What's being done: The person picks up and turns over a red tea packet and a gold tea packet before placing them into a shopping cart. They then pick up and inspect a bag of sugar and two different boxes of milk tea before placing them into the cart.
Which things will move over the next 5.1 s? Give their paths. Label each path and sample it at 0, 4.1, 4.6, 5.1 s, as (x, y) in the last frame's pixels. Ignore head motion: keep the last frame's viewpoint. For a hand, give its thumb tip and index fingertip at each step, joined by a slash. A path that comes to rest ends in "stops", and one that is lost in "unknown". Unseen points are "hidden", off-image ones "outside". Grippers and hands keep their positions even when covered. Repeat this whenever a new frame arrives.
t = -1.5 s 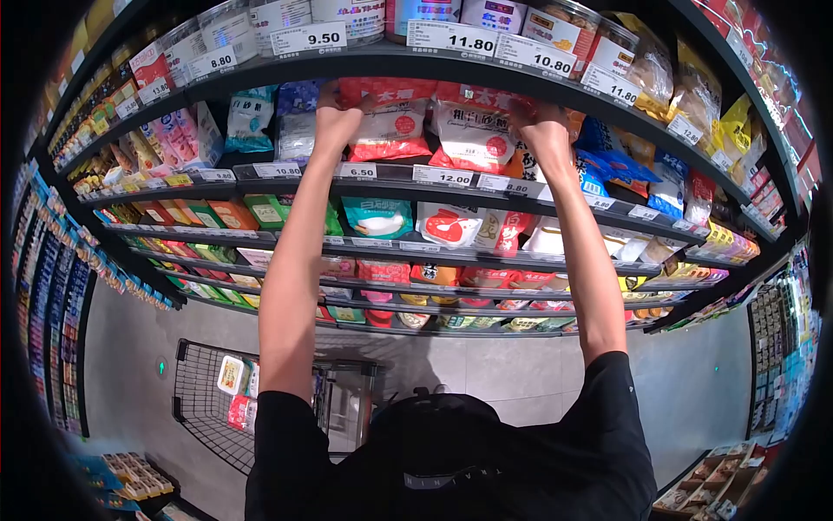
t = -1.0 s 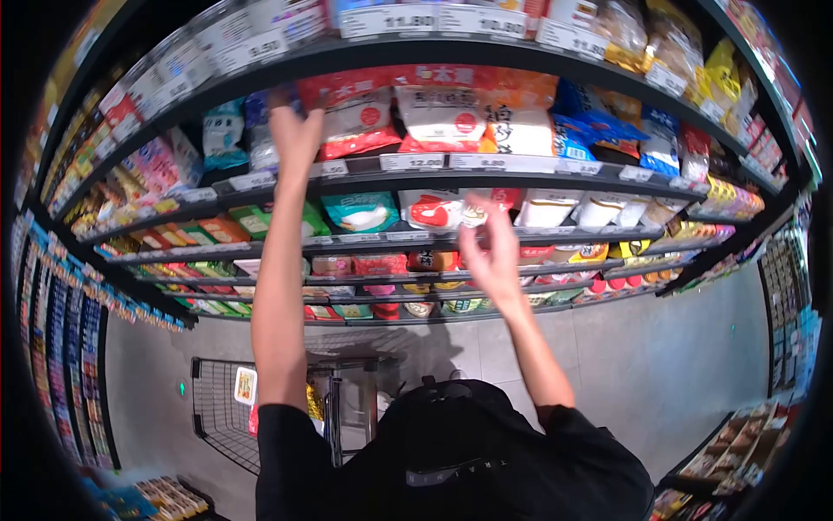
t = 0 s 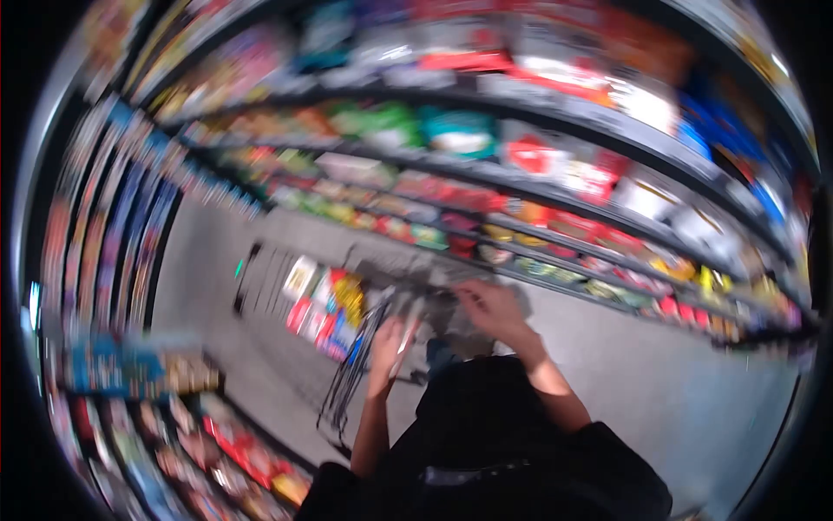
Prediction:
black wire shopping cart: (325, 332) hidden hidden (685, 410)

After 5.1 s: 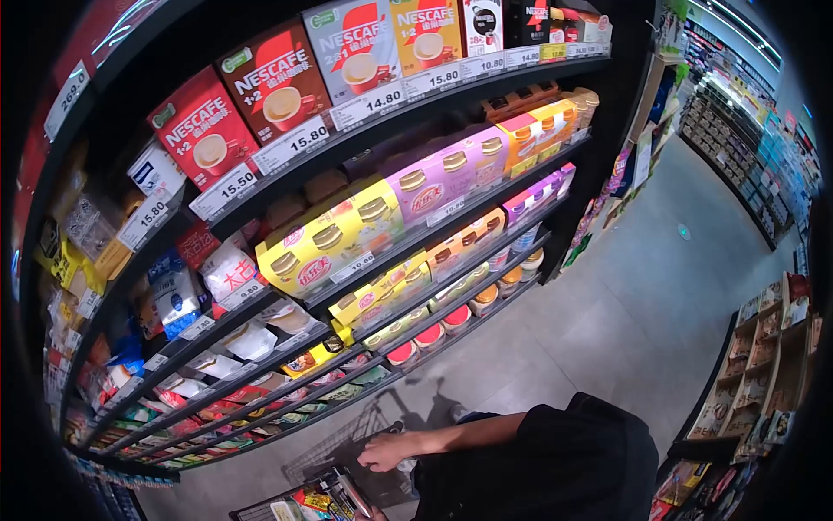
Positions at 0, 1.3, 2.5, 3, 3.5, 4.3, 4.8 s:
black wire shopping cart: (319, 501) outside outside outside (443, 499) (418, 508) (418, 508)
left hand: (381, 515)/outside outside (443, 520)/outside (510, 488)/(500, 500) (520, 429)/(496, 431) (295, 301)/(268, 301) (298, 282)/(267, 286)
right hand: (374, 472)/(366, 466) outside/(346, 513) (430, 499)/(409, 492) (504, 470)/(485, 465) (456, 291)/(437, 272) (387, 224)/(351, 182) (389, 225)/(353, 186)

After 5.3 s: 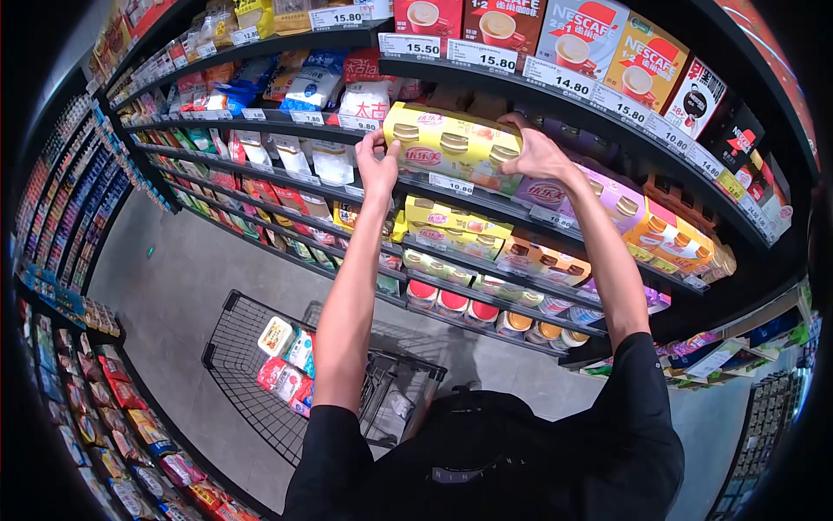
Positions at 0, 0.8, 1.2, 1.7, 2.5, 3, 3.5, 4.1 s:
yellow-green milk tea box: (453, 146) (453, 129) (442, 143) (443, 157) (445, 145) (445, 222) (457, 268) (465, 279)
left hand: (396, 144)/(385, 131) (387, 125)/(378, 115) (375, 149)/(367, 137) (386, 164)/(364, 113) (372, 177)/(360, 113) (369, 206)/(382, 201) (400, 248)/(400, 239) (402, 257)/(405, 252)
right hand: (506, 170)/(502, 126) (508, 162)/(508, 110) (505, 188)/(505, 134) (512, 201)/(501, 164) (531, 190)/(528, 124) (512, 222)/(521, 170) (531, 261)/(531, 239) (536, 272)/(535, 252)

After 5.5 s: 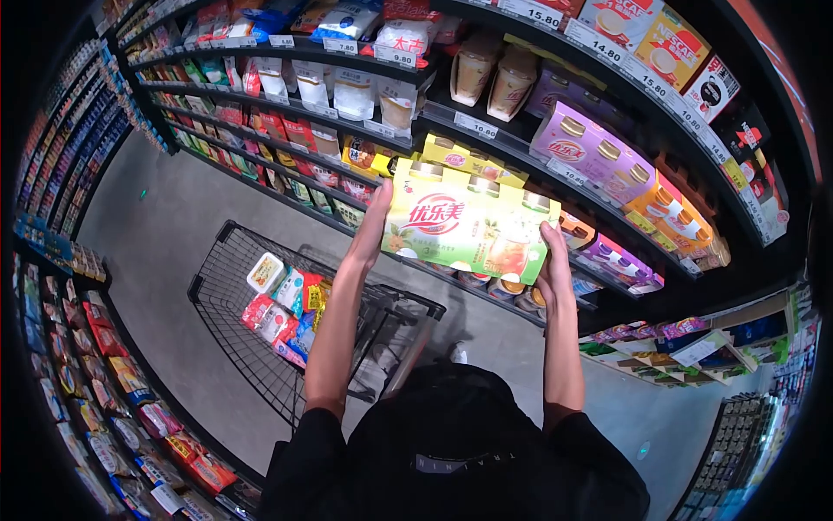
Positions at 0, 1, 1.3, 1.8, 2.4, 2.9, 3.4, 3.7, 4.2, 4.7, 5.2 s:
black wire shopping cart: (297, 326) (297, 326) (297, 326) (286, 317) (285, 314) (289, 304) (290, 306) (303, 305) (330, 337) (350, 342) (379, 348)
yellow-green milk tea box: (470, 221) (434, 252) (325, 303) (269, 302) (290, 320) (280, 318) stops
left hand: (384, 182)/(408, 186) (359, 273)/(348, 258) (262, 325)/(251, 318) (233, 297)/(216, 300) (258, 320)/(248, 321) (281, 335)/(263, 320) (302, 322)/(292, 311) (371, 307)/(368, 294) (434, 345)/(416, 328) (455, 354)/(439, 343) (483, 346)/(471, 326)
right hand: (545, 224)/(536, 210) (460, 231)/(454, 227) (349, 270)/(354, 246) (379, 305)/(370, 286) (380, 302)/(371, 283) (384, 305)/(374, 292) (383, 312)/(380, 301) (402, 320)/(399, 311) (496, 335)/(489, 328) (553, 335)/(550, 328) (657, 266)/(665, 250)

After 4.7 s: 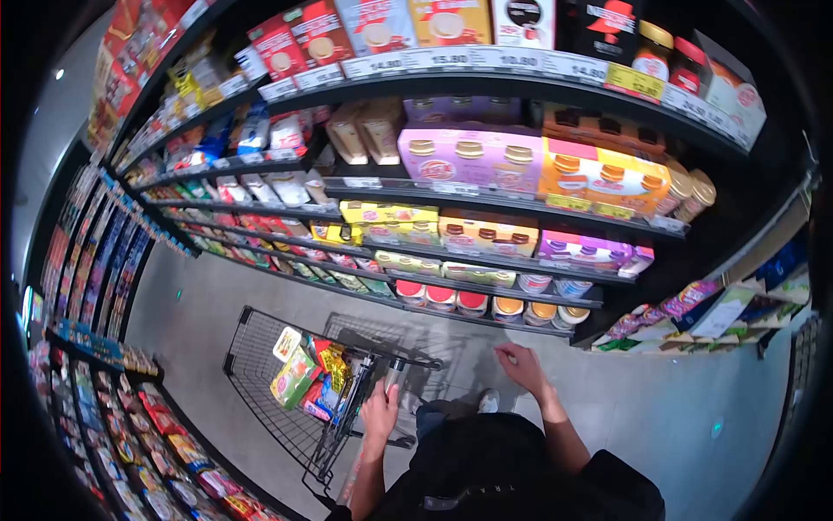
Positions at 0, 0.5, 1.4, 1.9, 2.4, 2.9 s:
black wire shopping cart: (316, 388) (330, 390) (355, 391) stops
left hand: (396, 388)/(385, 381) (420, 378)/(410, 362) (437, 160)/(443, 118) (422, 166)/(426, 114) (424, 166)/(431, 122) (427, 165)/(427, 124)
right hand: (501, 355)/(498, 349) (583, 250)/(587, 226) (547, 293)/(548, 282) (531, 176)/(530, 133) (531, 174)/(529, 139) (532, 172)/(530, 141)

